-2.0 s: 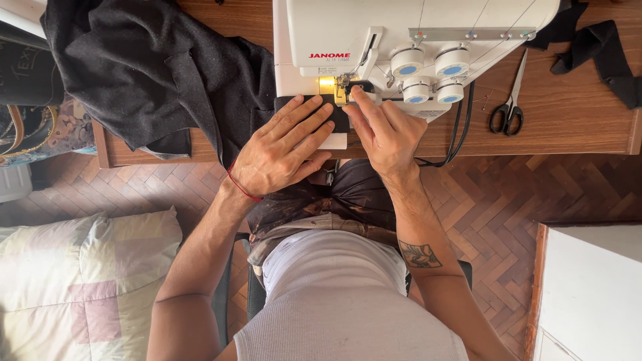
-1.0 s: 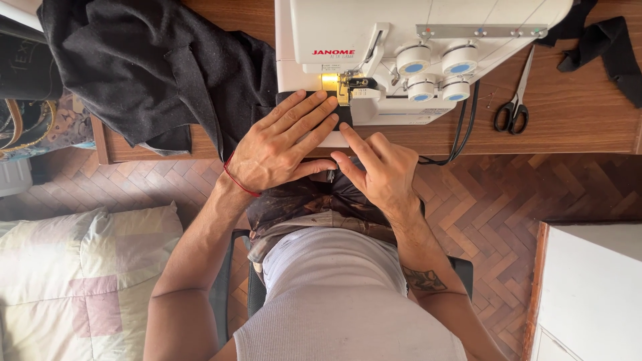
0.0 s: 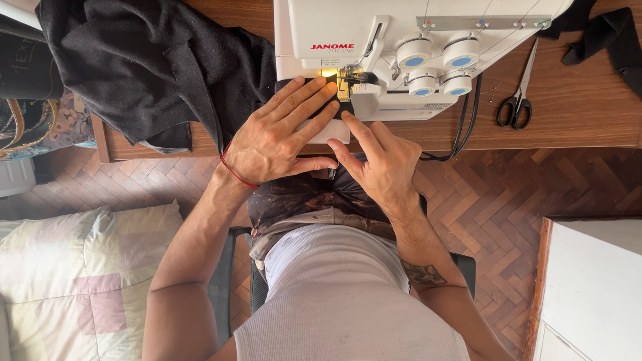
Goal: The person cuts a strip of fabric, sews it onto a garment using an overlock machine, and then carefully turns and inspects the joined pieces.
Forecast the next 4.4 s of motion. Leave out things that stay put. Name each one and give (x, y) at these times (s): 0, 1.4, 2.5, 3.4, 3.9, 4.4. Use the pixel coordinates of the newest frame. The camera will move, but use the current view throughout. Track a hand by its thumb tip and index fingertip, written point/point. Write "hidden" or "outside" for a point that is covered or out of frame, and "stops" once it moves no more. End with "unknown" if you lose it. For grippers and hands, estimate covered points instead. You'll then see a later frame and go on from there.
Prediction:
black-handled scissors: (519, 95) (519, 95) (519, 95) (520, 101) (517, 101) (569, 128)
dark ribbed fabric band: (319, 99) (315, 90) (313, 84) (315, 83) (306, 80) (281, 64)
left hand: (346, 165)/(342, 107) (336, 174)/(337, 99) (351, 179)/(326, 92) (359, 173)/(318, 100) (362, 160)/(314, 87) (333, 140)/(291, 71)
right hand: (332, 139)/(342, 115) (327, 146)/(348, 108) (344, 150)/(369, 132) (528, 114)/(530, 122) (515, 119)/(530, 109) (547, 134)/(574, 135)

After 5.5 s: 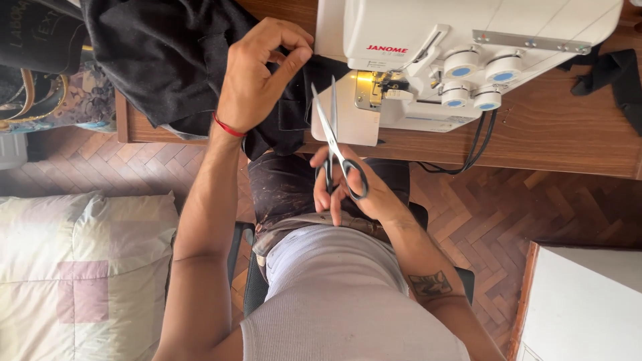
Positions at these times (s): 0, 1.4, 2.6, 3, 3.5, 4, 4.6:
black-handled scissors: (333, 147) (364, 137) (367, 112) (528, 162) (563, 118) (567, 125) (567, 125)
dark ribbed fabric band: (316, 72) (325, 77) (321, 68) (285, 68) (287, 96) (317, 117) (372, 125)
left hand: (307, 49)/(305, 55) (337, 61)/(334, 60) (349, 68)/(347, 46) (288, 49)/(287, 28) (301, 78)/(298, 52) (343, 122)/(347, 108) (396, 156)/(385, 121)
right hand: (356, 175)/(314, 168) (374, 157)/(338, 158) (360, 130)/(343, 136) (486, 180)/(496, 159) (552, 129)/(570, 121) (356, 120)/(344, 114) (384, 123)/(392, 121)

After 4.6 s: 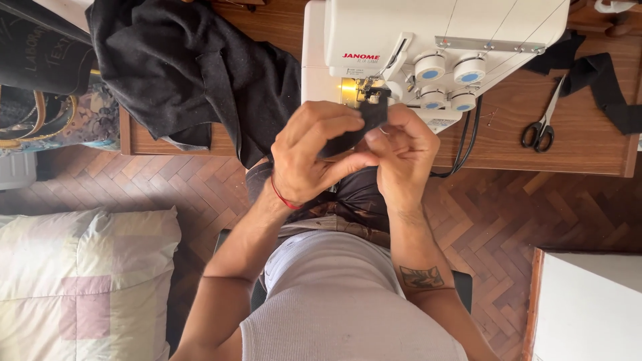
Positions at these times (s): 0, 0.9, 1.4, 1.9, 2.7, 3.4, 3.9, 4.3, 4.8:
dark ribbed fabric band: (356, 128) (359, 141) (360, 150) (362, 158) (362, 145) (357, 158) (350, 157) (369, 182) (447, 151)
left hand: (378, 154)/(365, 122) (363, 151)/(365, 139) (336, 129)/(345, 144) (329, 129)/(326, 153) (339, 169)/(354, 158) (340, 159)/(333, 129) (338, 163)/(333, 153) (343, 200)/(339, 191) (245, 120)/(212, 105)
right hand: (369, 127)/(376, 124) (367, 144)/(373, 145) (395, 143)/(390, 148) (417, 141)/(433, 128) (354, 146)/(373, 140) (369, 146)/(359, 143) (342, 158)/(345, 143) (369, 169)/(374, 167) unknown

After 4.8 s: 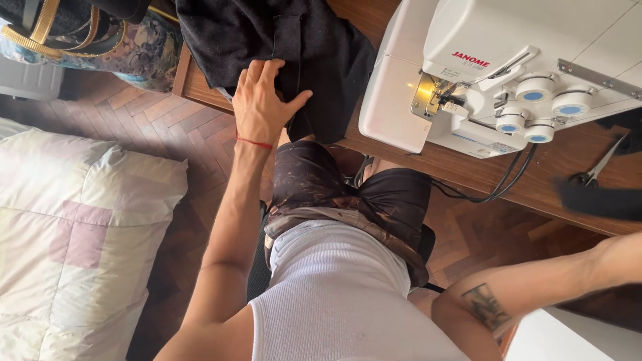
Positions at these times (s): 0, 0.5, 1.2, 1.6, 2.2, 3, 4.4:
dark charcoal garment: (273, 48) (273, 48) (273, 48) (273, 48) (286, 65) outside (391, 210)
dark ribbed fabric band: (502, 177) (589, 166) stops
dark ribbed fabric band: (287, 55) (284, 69) (295, 152) (334, 191) (393, 233) (497, 305) (478, 197)
left hand: (309, 92)/(282, 68) (282, 66)/(282, 67) (269, 136)/(282, 145) (227, 113)/(230, 102) (184, 61)/(191, 53) (195, 338)/(177, 326) (352, 128)/(343, 128)

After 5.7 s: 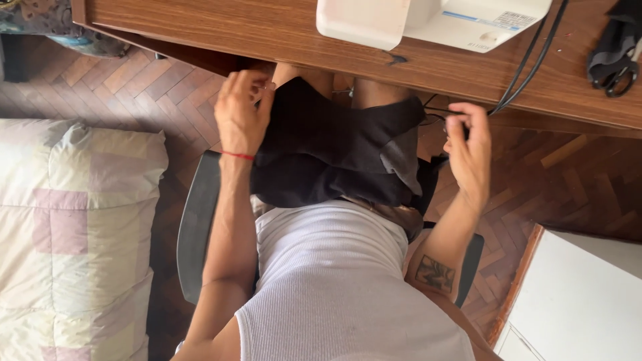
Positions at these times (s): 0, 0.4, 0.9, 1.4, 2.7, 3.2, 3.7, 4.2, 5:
dark ribbed fabric band: (449, 142) (431, 134) (394, 122) (392, 115) (383, 126) (380, 132) (366, 138) (379, 114) (378, 117)
left hand: (273, 84)/(266, 81) (374, 149)/(373, 121) (404, 148)/(404, 142) (393, 132)/(391, 129) (375, 141)/(375, 116) (375, 131)/(375, 131) (385, 117)/(378, 151) (374, 109)/(399, 124) (362, 112)/(369, 105)
right hand: (454, 116)/(454, 106) (435, 134)/(466, 116) (417, 128)/(421, 113) (396, 129)/(417, 108) (388, 139)/(395, 123) (391, 131)/(388, 136) (374, 114)/(371, 110) (388, 126)/(387, 109) (398, 123)/(399, 118)

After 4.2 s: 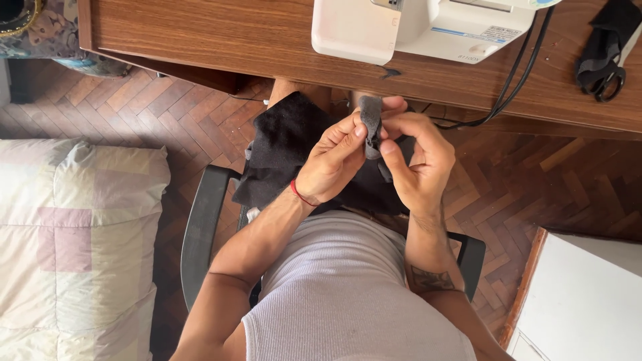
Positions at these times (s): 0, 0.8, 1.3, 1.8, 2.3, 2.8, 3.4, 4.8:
dark ribbed fabric band: (371, 125) (372, 127) (374, 127) (357, 120) (374, 123) (378, 116) (363, 117) (347, 126)
left hand: (367, 121)/(391, 134) (356, 123)/(362, 116) (360, 131)/(358, 116) (359, 127)/(358, 117) (360, 128)/(365, 112) (372, 155)/(375, 115) (362, 139)/(360, 132) (356, 134)/(354, 134)
right hand: (380, 137)/(379, 120) (391, 133)/(392, 128) (385, 128)/(388, 125) (374, 138)/(377, 130) (377, 137)/(378, 130) (392, 130)/(391, 126) (370, 132)/(364, 135) (352, 150)/(364, 139)

